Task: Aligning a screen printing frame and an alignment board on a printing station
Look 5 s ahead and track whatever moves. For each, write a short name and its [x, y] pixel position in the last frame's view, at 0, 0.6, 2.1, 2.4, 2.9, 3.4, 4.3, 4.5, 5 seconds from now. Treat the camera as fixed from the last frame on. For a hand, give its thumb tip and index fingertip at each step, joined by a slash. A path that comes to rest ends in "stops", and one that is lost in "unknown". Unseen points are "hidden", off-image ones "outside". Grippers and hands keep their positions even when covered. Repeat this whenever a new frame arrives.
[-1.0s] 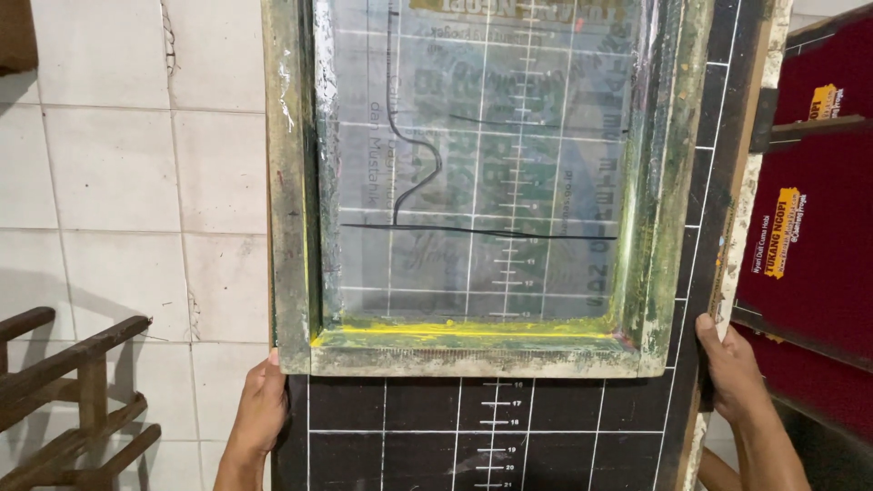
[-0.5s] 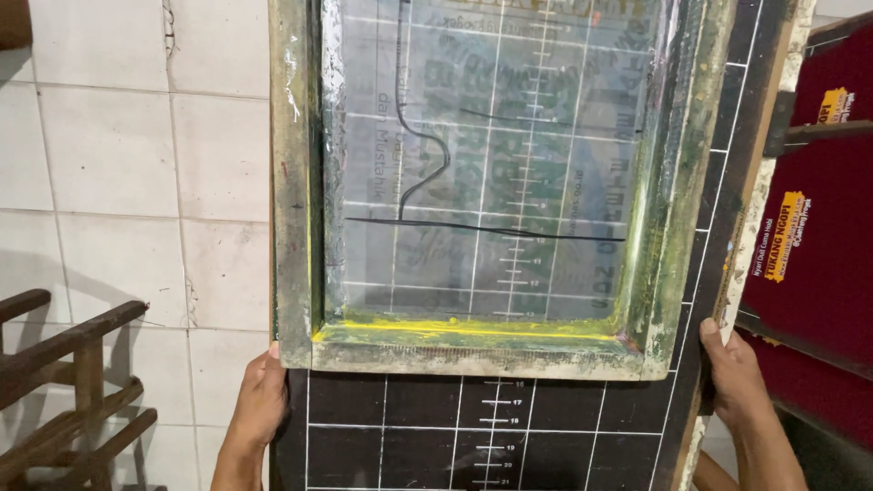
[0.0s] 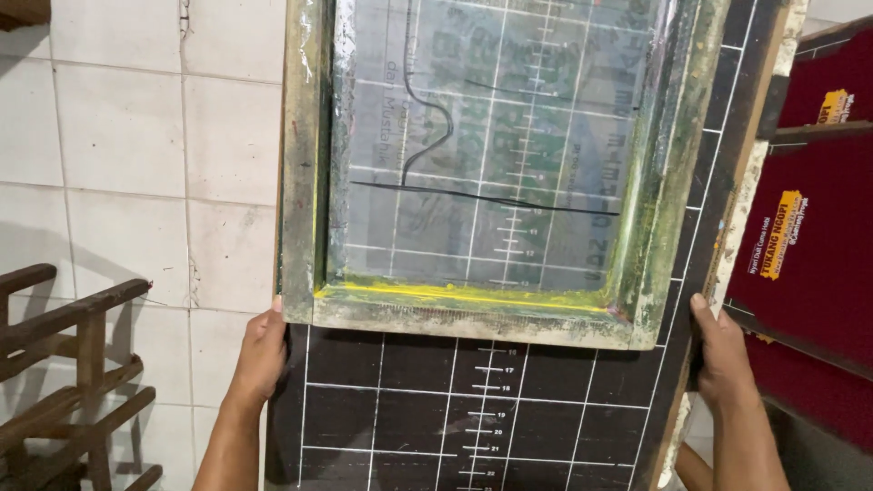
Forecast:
black gridded alignment board: [502, 280] [470, 286] [504, 293] [509, 296] [507, 291] [510, 291] [503, 294] [498, 293] [493, 295]
left hand: [279, 300]/[308, 312] [271, 301]/[275, 333] [463, 326]/[453, 296] [417, 326]/[379, 279] [279, 303]/[297, 300] [283, 299]/[312, 311] [279, 301]/[308, 307] [278, 301]/[306, 300] [272, 305]/[293, 317]
right hand: [697, 299]/[685, 299] [696, 293]/[683, 294] [708, 302]/[697, 295] [741, 287]/[705, 294] [791, 208]/[773, 192] [797, 198]/[770, 184] [732, 228]/[702, 215] [723, 228]/[692, 217] [740, 189]/[704, 185]

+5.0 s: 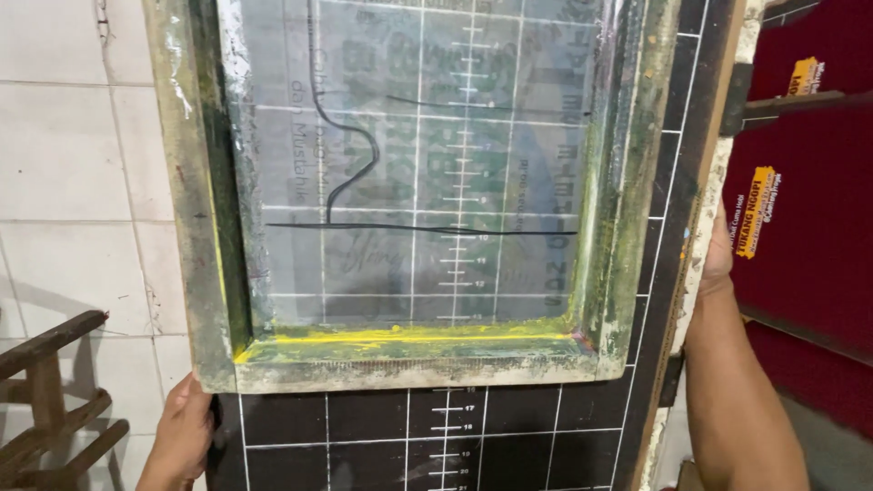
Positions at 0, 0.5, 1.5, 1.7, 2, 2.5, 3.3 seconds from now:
ink-stained screen printing frame: [426, 134] [426, 134] [396, 136] [392, 136] [382, 143] [388, 143] [415, 219]
left hand: [204, 365]/[234, 370] [205, 366]/[204, 373] [361, 394]/[342, 359] [359, 393]/[343, 359] [355, 395]/[339, 359] [365, 403]/[338, 364] [396, 456]/[330, 424]
right hand: [698, 189]/[663, 183] [727, 191]/[675, 186] [658, 266]/[682, 230] [659, 268]/[683, 232] [657, 268]/[683, 234] [653, 268]/[687, 231] [680, 270]/[704, 223]

